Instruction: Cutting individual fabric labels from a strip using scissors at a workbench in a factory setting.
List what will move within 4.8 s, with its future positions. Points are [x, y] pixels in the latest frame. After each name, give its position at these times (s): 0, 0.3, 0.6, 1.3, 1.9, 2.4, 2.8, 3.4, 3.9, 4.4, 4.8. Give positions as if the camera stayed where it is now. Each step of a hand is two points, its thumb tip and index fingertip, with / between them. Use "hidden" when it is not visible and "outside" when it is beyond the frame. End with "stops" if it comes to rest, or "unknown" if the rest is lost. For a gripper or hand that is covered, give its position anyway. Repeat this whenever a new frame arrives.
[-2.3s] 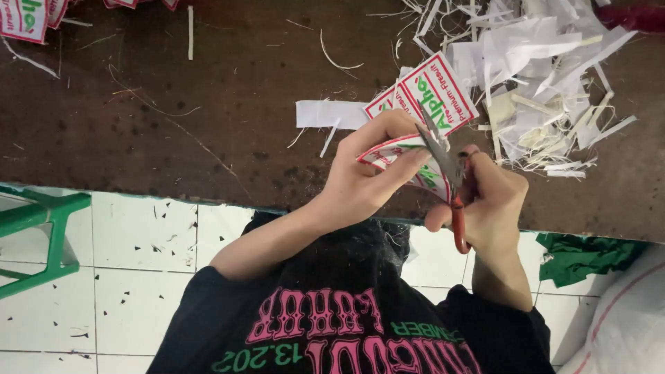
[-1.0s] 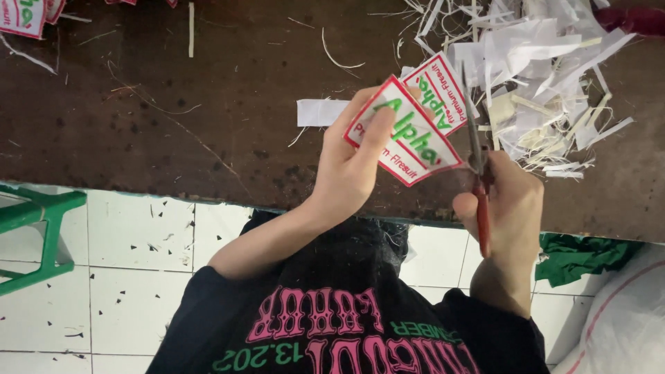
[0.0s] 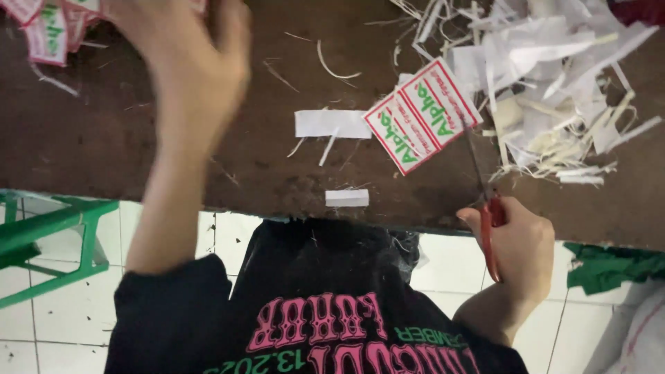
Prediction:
red-handled scissors: [485, 197] [456, 228] [454, 234] [433, 227] [429, 231] [439, 228] [439, 227] [439, 223] stops
Alpha fabric label: [219, 14] outside stops
Alpha fabric label: [400, 133] [400, 133] [415, 109] [421, 122] [419, 122] [427, 117] [426, 114] [426, 113] [429, 110] [428, 122] [426, 130]
Alpha fabric label: [439, 102] [439, 102] [439, 102] [451, 119] [455, 116] [466, 111] [471, 105] [477, 105] [475, 102] [486, 116] [485, 128]
right hand: [461, 212]/[490, 229] [466, 247]/[460, 271] [458, 239]/[450, 281] [429, 232]/[425, 268] [421, 260]/[424, 262] [451, 262]/[416, 254] [462, 272]/[410, 245] [447, 259]/[413, 245] [421, 243]/[416, 246] [445, 261]/[414, 245] [443, 254]/[410, 243]

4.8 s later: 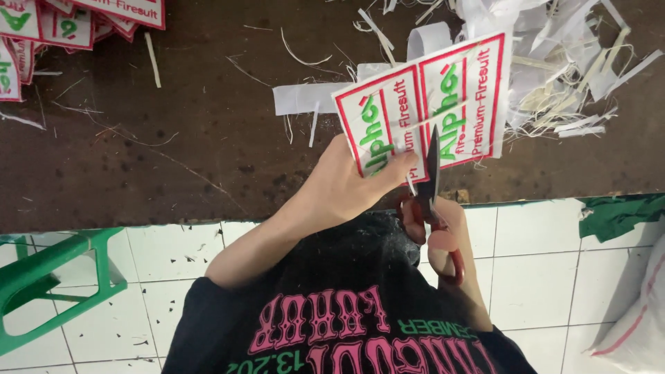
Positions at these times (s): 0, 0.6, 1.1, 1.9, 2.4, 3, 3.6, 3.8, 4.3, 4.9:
red-handled scissors: [430, 204] [424, 202] [423, 199] [427, 197] [430, 199] [425, 193] [425, 183] [423, 179] [421, 168] [426, 165]
Alpha fabric label: [382, 128] [374, 135] [376, 142] [383, 157] [382, 158] [373, 157] [375, 166] [376, 168] [377, 158] [382, 145]
Alpha fabric label: [462, 103] [450, 100] [454, 113] [461, 129] [463, 132] [448, 116] [437, 113] [441, 107] [438, 90] [421, 80]
left hand: [416, 157]/[419, 139] [407, 143]/[408, 131] [402, 147]/[402, 139] [407, 157]/[413, 149] [409, 160]/[415, 152] [395, 125]/[386, 136] [400, 133]/[378, 148] [403, 134]/[381, 148] [399, 119]/[388, 130] [404, 110]/[399, 117]
right hand: [438, 240]/[408, 229] [421, 227]/[408, 222] [433, 240]/[400, 223] [414, 229]/[401, 227] [411, 213]/[405, 225] [395, 199]/[399, 204] [393, 202]/[399, 199] [417, 215]/[396, 199] [428, 200]/[404, 207] [455, 204]/[399, 204]

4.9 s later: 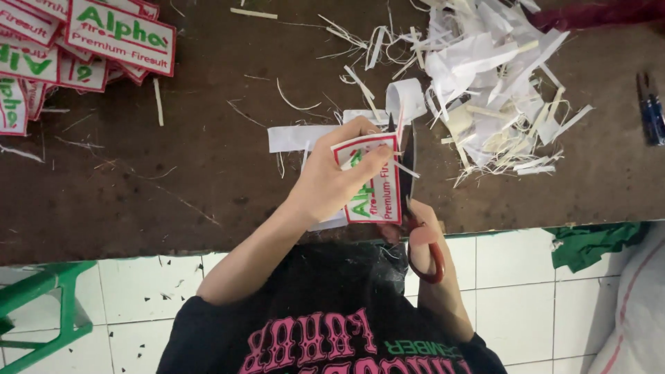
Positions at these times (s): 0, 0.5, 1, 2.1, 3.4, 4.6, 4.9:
red-handled scissors: [407, 197] [405, 197] [405, 196] [400, 195] [460, 197] [444, 203] [447, 205]
Alpha fabric label: [369, 180] [370, 189] [367, 183] [357, 183] [398, 180] [368, 176] [371, 189]
Alpha fabric label: [401, 127] hidden hidden [406, 151] [362, 106] stops
left hand: [387, 151]/[383, 156] [390, 161]/[385, 164] [384, 152]/[379, 156] [369, 160]/[370, 168] [381, 134]/[366, 111] [369, 159]/[366, 172] [377, 177]/[374, 192]
right hand: [433, 232]/[384, 233] [390, 219]/[384, 225] [438, 231]/[379, 228] [416, 223]/[395, 231] [412, 204]/[407, 195] [430, 242]/[448, 186] [428, 244]/[452, 185]

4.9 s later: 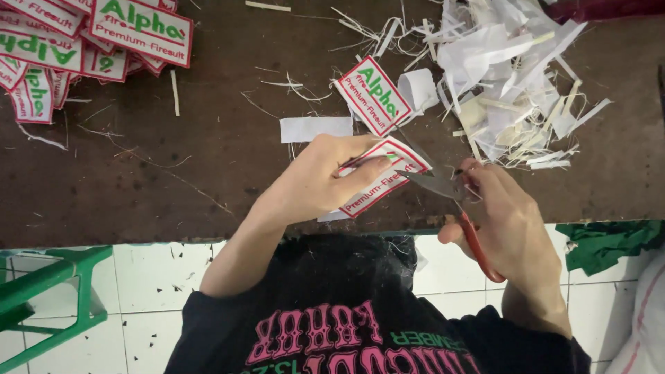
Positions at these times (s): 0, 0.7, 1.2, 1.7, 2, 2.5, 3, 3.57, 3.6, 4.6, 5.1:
red-handled scissors: [457, 194] [456, 197] [457, 199] [453, 199] [453, 197] [444, 199] [442, 201] [440, 201] [442, 201] [479, 163] [432, 191]
Alpha fabric label: [380, 175] [377, 180] [376, 184] [380, 187] [379, 187] [380, 196] [382, 204] [383, 207] [384, 206] [404, 168] [361, 140]
left hand: [387, 162]/[384, 178] [384, 168]/[404, 167] [384, 169]/[391, 178] [388, 175]/[403, 178] [386, 170]/[392, 185] [386, 179]/[385, 193] [391, 185]/[387, 199] [393, 190]/[381, 206] [392, 187]/[386, 204] [414, 184]/[437, 159] [378, 151]/[403, 123]
right hand: [438, 232]/[463, 175] [433, 232]/[466, 186] [434, 231]/[477, 211] [427, 245]/[461, 201] [423, 238]/[463, 207] [417, 241]/[462, 209] [414, 251]/[458, 213] [414, 254]/[458, 214] [419, 252]/[459, 215] [429, 195]/[426, 223] [414, 229]/[434, 197]

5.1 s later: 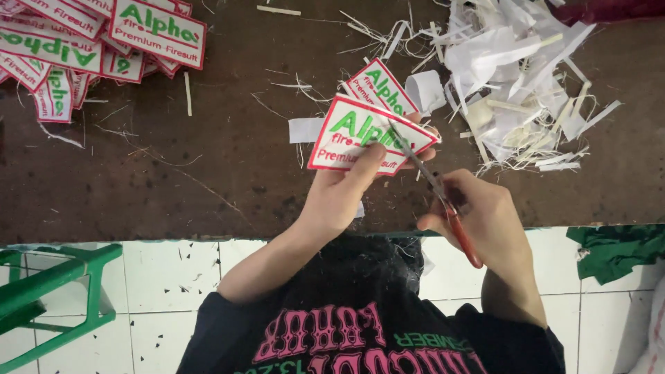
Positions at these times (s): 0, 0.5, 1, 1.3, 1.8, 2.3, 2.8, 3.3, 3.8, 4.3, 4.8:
red-handled scissors: [439, 190] [467, 195] [463, 199] [462, 200] [461, 200] [463, 200] [457, 196] [458, 194] [458, 191] [457, 198] [455, 199]
Alpha fabric label: [369, 137] [360, 135] [362, 147] [361, 149] [357, 150] [359, 149] [356, 150] [353, 153] [354, 156] [350, 166] [350, 175]
left hand: [385, 148]/[410, 121] [403, 155]/[410, 143] [404, 167]/[409, 164] [404, 168]/[408, 166] [403, 170]/[406, 168] [409, 171]/[412, 168] [403, 163]/[423, 152] [396, 167]/[413, 160] [402, 169]/[419, 162] [400, 177]/[425, 170] [404, 180]/[426, 179]
right hand: [421, 228]/[441, 196] [439, 231]/[480, 178] [433, 240]/[475, 190] [435, 238]/[475, 197] [434, 241]/[483, 215] [445, 248]/[475, 204] [432, 242]/[466, 182] [424, 228]/[473, 176] [426, 224]/[493, 180] [424, 234]/[481, 162] [423, 224]/[503, 157]

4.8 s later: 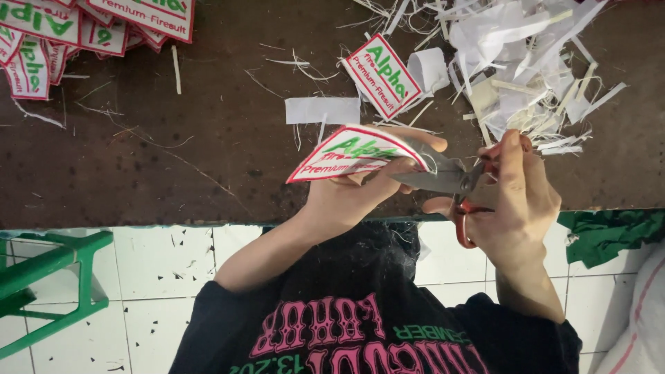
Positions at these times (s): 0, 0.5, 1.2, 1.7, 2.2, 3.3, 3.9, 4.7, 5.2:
Alpha fabric label: [353, 154] [353, 156] [348, 156] [349, 156] [349, 155] [347, 138] [345, 131] [355, 135] [357, 137]
left hand: [411, 159]/[435, 158] [412, 163]/[439, 155] [408, 162]/[438, 154] [411, 164]/[439, 155] [406, 165]/[438, 154] [402, 154]/[427, 146] [402, 145]/[421, 138] [412, 146]/[429, 140] [412, 152]/[431, 143]
right hand: [426, 207]/[513, 137] [426, 208]/[516, 134] [512, 174]/[494, 131] [485, 162]/[508, 127] [457, 178]/[493, 140] [427, 223]/[469, 148] [433, 225]/[465, 157] stops

